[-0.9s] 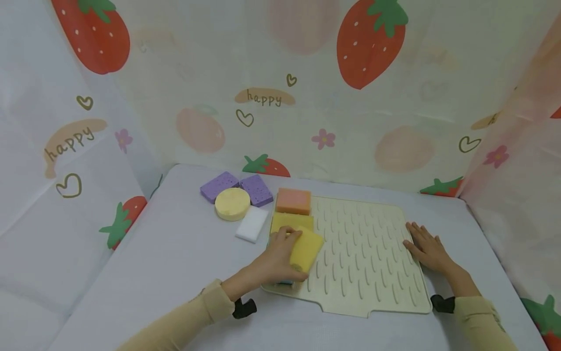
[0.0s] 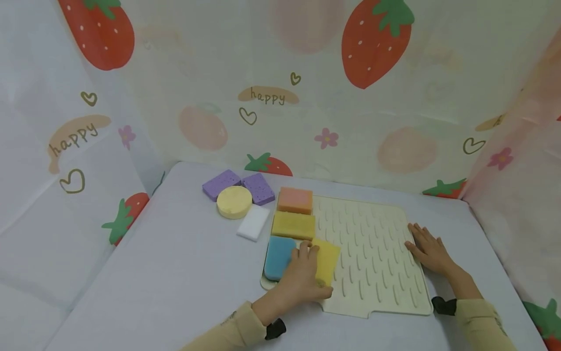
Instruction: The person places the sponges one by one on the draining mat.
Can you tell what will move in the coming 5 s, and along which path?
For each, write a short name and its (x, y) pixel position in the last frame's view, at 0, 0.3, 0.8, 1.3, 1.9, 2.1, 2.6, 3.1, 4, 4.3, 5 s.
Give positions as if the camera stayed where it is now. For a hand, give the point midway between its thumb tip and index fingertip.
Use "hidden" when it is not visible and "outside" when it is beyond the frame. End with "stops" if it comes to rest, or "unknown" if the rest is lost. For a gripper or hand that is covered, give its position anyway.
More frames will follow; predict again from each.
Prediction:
left hand: (318, 261) (321, 262) (316, 262) (315, 261) (315, 257) (314, 253) (306, 237) (277, 213) (227, 193) (217, 190) (217, 190)

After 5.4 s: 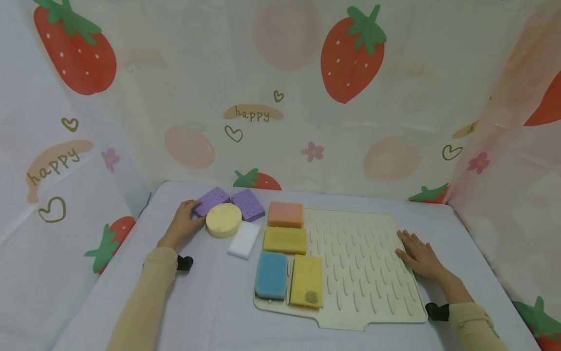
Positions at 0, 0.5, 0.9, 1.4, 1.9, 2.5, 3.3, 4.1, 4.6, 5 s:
purple rectangular sponge: (210, 202) (206, 203) (199, 199) (208, 194) (224, 194) (248, 198) (280, 203) (302, 209) (313, 212) (323, 217)
left hand: (206, 207) (200, 206) (194, 203) (201, 199) (217, 199) (239, 201) (267, 205) (287, 208) (298, 209) (307, 211)

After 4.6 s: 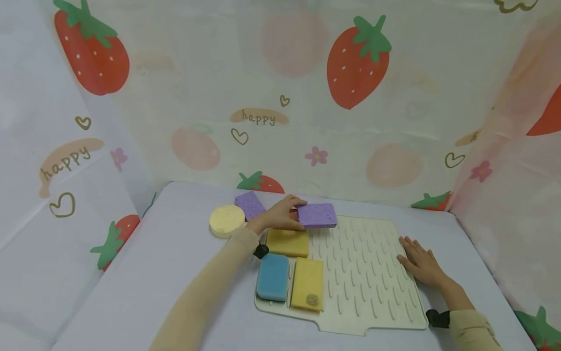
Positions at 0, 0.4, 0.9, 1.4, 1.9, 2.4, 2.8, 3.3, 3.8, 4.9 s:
purple rectangular sponge: (316, 215) (326, 220) stops
left hand: (301, 212) (309, 215) (311, 215) (311, 215) (311, 215) (312, 214) (306, 210) (293, 204) (278, 203) (248, 209)

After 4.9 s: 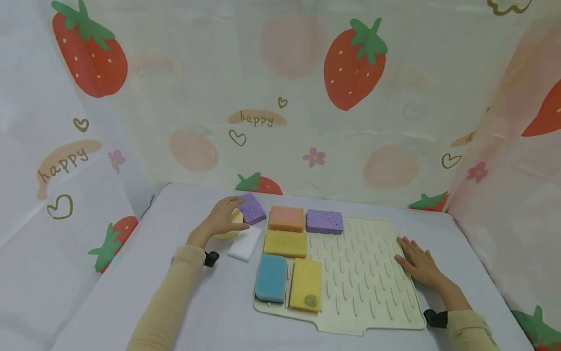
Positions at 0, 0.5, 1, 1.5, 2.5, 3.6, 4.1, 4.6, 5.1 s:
round pale yellow sponge: (226, 222) (226, 222) (225, 222) (226, 219) (234, 213) (272, 220) (288, 227) (302, 237) (318, 250)
left hand: (246, 210) (236, 215) (229, 216) (229, 212) (236, 208) (272, 215) (287, 222) (301, 231) (315, 243)

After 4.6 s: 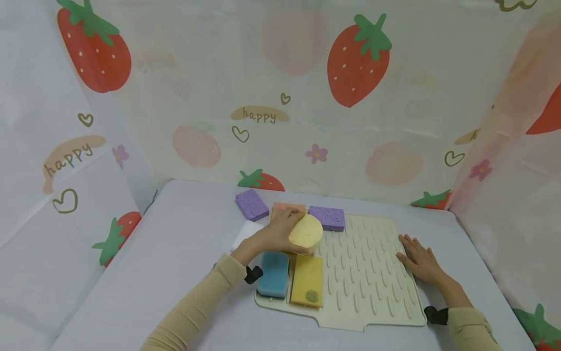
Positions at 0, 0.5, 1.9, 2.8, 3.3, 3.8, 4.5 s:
round pale yellow sponge: (304, 234) (320, 246) (351, 293) stops
left hand: (303, 227) (316, 240) (347, 284) (347, 286) (339, 276) (324, 258) (284, 234)

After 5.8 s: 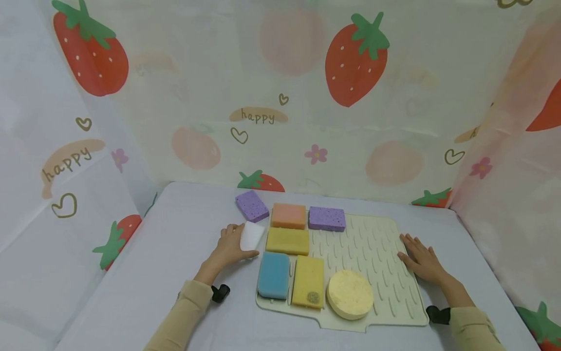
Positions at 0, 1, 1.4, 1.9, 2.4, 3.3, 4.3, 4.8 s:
white rectangular sponge: (251, 237) (250, 231) (256, 225) (271, 224) (290, 229) (323, 233) (334, 236) (333, 238)
left hand: (250, 233) (246, 230) (251, 225) (265, 223) (283, 227) (313, 230) (324, 231) (325, 233)

